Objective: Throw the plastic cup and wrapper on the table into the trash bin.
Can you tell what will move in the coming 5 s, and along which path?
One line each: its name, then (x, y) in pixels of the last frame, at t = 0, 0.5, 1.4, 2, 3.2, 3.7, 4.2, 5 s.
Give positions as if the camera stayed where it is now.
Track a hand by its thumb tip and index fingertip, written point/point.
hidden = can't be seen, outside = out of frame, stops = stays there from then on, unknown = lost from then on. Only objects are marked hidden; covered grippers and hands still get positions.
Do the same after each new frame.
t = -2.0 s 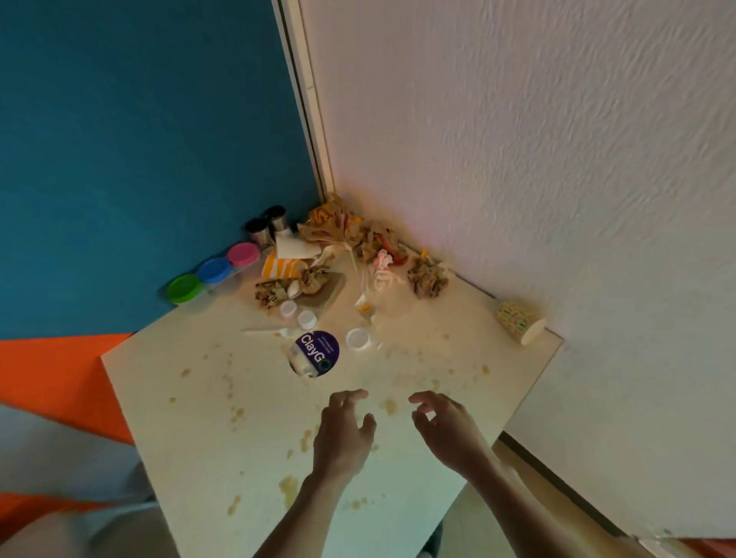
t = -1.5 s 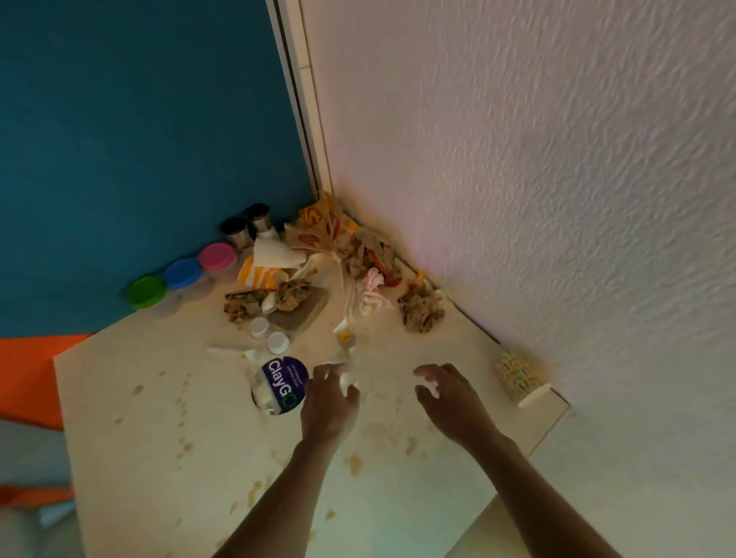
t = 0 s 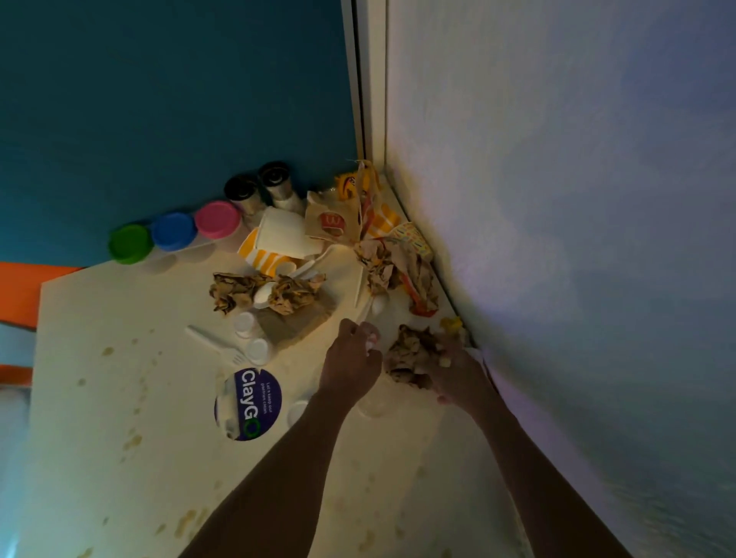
pink and white crumpled wrapper: (371, 343) (332, 345) (336, 356) (338, 363) (227, 372) hidden hidden hidden
small yellow wrapper: (452, 327) (452, 325) (452, 376) hidden (333, 370) (334, 372) (332, 371) (328, 370)
small white sauce cup: (259, 351) (259, 351) (259, 351) (259, 351) (259, 351) (267, 352) (244, 339) hidden
small white sauce cup: (244, 323) (244, 323) (244, 323) (244, 323) (244, 323) (244, 323) (247, 323) (259, 334)
clear plastic cup: (375, 399) (375, 399) (375, 399) (375, 399) hidden hidden hidden (373, 425)
left hand: (374, 350)/(377, 335) (331, 356)/(340, 353) (371, 368)/(365, 349) (351, 372)/(345, 367) (240, 371)/(239, 364) (273, 361)/(261, 341) (258, 344)/(236, 323) (262, 347)/(246, 326)
right hand: (418, 353)/(429, 334) (439, 377)/(448, 331) (457, 392)/(449, 379) (449, 377)/(435, 390) (311, 389)/(337, 362) (314, 377)/(335, 355) (301, 388)/(329, 351) (312, 399)/(327, 386)

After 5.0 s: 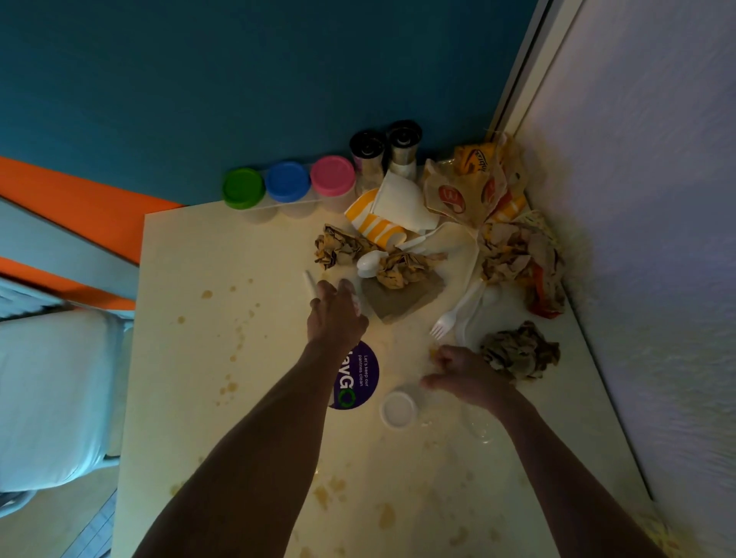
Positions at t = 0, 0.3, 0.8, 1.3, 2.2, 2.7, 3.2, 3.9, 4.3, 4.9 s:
small yellow wrapper: (435, 354) (440, 356) (438, 357) (459, 358) (506, 400) (511, 394) (519, 404) hidden hidden hidden
small white sauce cup: (354, 303) (360, 317) (367, 358) hidden hidden hidden hidden hidden hidden hidden
clear plastic cup: (476, 421) (471, 419) hidden hidden hidden hidden hidden (463, 425) (450, 435) hidden
left hand: (363, 317)/(349, 293) (372, 339)/(357, 313) (366, 364)/(359, 344) (354, 387)/(343, 352) (414, 427)/(407, 389) (421, 413)/(412, 382) (403, 419)/(387, 391) (436, 436)/(426, 382) (429, 419)/(427, 373) (422, 437)/(420, 413)
right hand: (419, 382)/(434, 371) (430, 389)/(435, 388) (427, 368)/(446, 349) (441, 371)/(461, 373) (475, 412)/(506, 383) (486, 407)/(513, 388) (501, 414)/(516, 416) (449, 405)/(458, 397) (445, 411)/(456, 395) (470, 438)/(473, 421)

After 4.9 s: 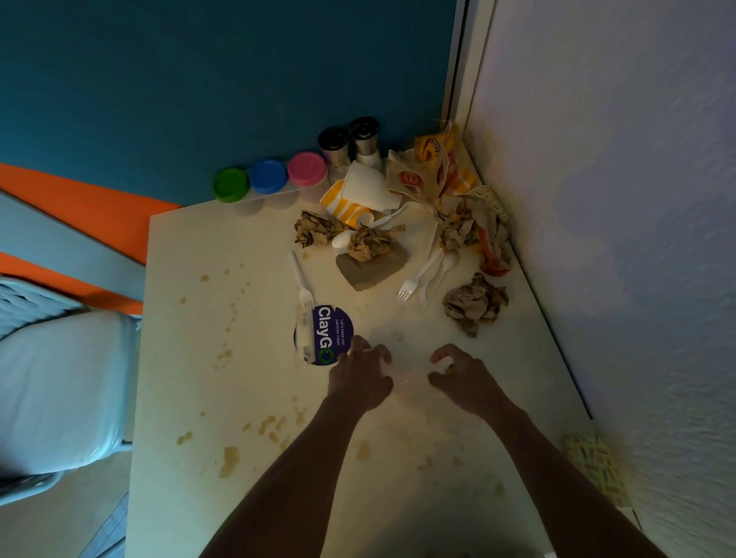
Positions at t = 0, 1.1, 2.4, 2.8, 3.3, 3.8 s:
round white plastic cup: hidden hidden (270, 523) outside (75, 547) (40, 478)
clear plastic cup: hidden (428, 403) (327, 516) outside (135, 507) (109, 465)
left hand: (389, 380)/(387, 361) (405, 403)/(396, 354) (268, 535)/(271, 518) outside (55, 546)/(73, 533) (24, 477)/(36, 470)
right hand: (428, 377)/(432, 363) (417, 381)/(419, 368) (323, 485)/(335, 491) (206, 548)/(212, 547) (146, 498)/(137, 489) (115, 457)/(104, 449)

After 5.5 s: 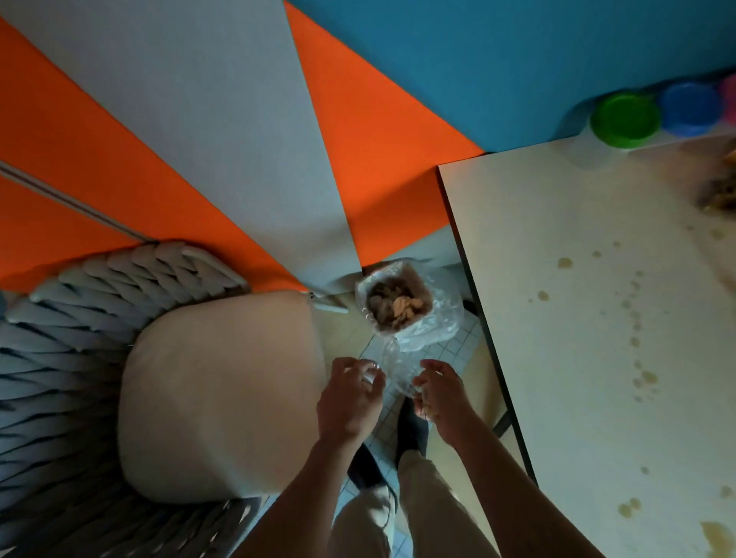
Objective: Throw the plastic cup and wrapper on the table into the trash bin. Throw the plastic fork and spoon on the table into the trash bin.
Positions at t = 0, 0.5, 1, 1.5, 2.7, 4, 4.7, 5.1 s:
clear plastic cup: (406, 377) (398, 310) (404, 286) hidden hidden hidden hidden hidden
left hand: (381, 370)/(376, 366) (390, 310)/(387, 308) (399, 294)/(395, 295) (394, 302)/(388, 308) (444, 477)/(443, 419) outside outside outside
right hand: (423, 383)/(417, 366) (404, 314)/(401, 316) (406, 291)/(404, 287) (397, 289)/(401, 293) (556, 504)/(565, 450) outside outside outside

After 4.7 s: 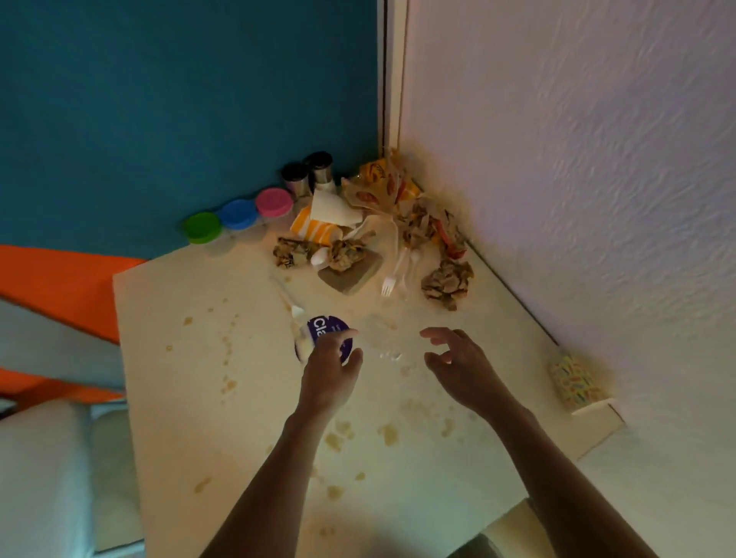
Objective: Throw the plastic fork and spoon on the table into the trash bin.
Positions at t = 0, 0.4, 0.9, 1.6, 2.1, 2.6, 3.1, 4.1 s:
white plastic fork: (289, 299) (289, 299) (287, 292) (264, 318) (312, 271) (355, 245) (351, 253) (351, 234)
white plastic spoon: (320, 257) (320, 257) (320, 257) (320, 257) (320, 257) (339, 255) (358, 254) (363, 233)
white plastic fork and spoon bunch: (396, 274) (396, 274) (392, 283) (402, 293) (405, 285) (406, 289) (407, 294) (393, 245)
brown napkin with crumpled paper: (350, 265) (350, 265) (350, 265) (350, 265) (350, 265) (362, 286) (359, 299) (358, 306)
left hand: (358, 348)/(356, 331) (333, 319)/(330, 305) (289, 309)/(295, 289) (284, 329)/(287, 308) (318, 266)/(318, 262) (353, 238)/(348, 239) (346, 253)/(344, 243) (351, 247)/(342, 234)
right hand: (429, 354)/(421, 332) (429, 292)/(409, 279) (404, 273)/(383, 266) (406, 273)/(395, 271) (401, 262)/(399, 264) (417, 279)/(402, 271) (414, 280)/(408, 277) (387, 240)/(396, 235)

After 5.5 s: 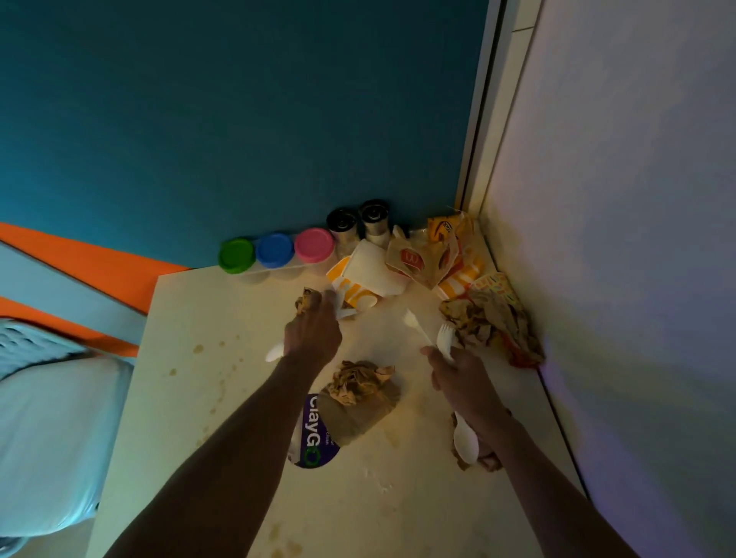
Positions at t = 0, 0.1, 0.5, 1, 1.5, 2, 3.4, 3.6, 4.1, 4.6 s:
white plastic fork: (338, 304) (335, 297) (318, 290) (332, 292) (317, 297) (344, 373) outside outside outside outside
white plastic spoon: (276, 352) (271, 342) (257, 336) (270, 321) (303, 346) (350, 381) hidden hidden outside outside
white plastic fork and spoon bunch: (449, 362) (439, 356) (400, 340) (400, 328) (415, 347) (459, 414) outside outside outside outside
crumpled brown paper scrap: (308, 301) (341, 313) (304, 369) (306, 359) stops
left hand: (333, 318)/(331, 293) (328, 311)/(328, 288) (311, 302)/(310, 290) (329, 301)/(324, 295) (317, 306)/(312, 296) (354, 386)/(342, 368) outside outside outside outside
right hand: (428, 349)/(426, 376) (425, 351)/(422, 379) (389, 329)/(384, 339) (385, 328)/(375, 330) (391, 341)/(394, 355) (429, 386)/(438, 410) outside outside outside outside

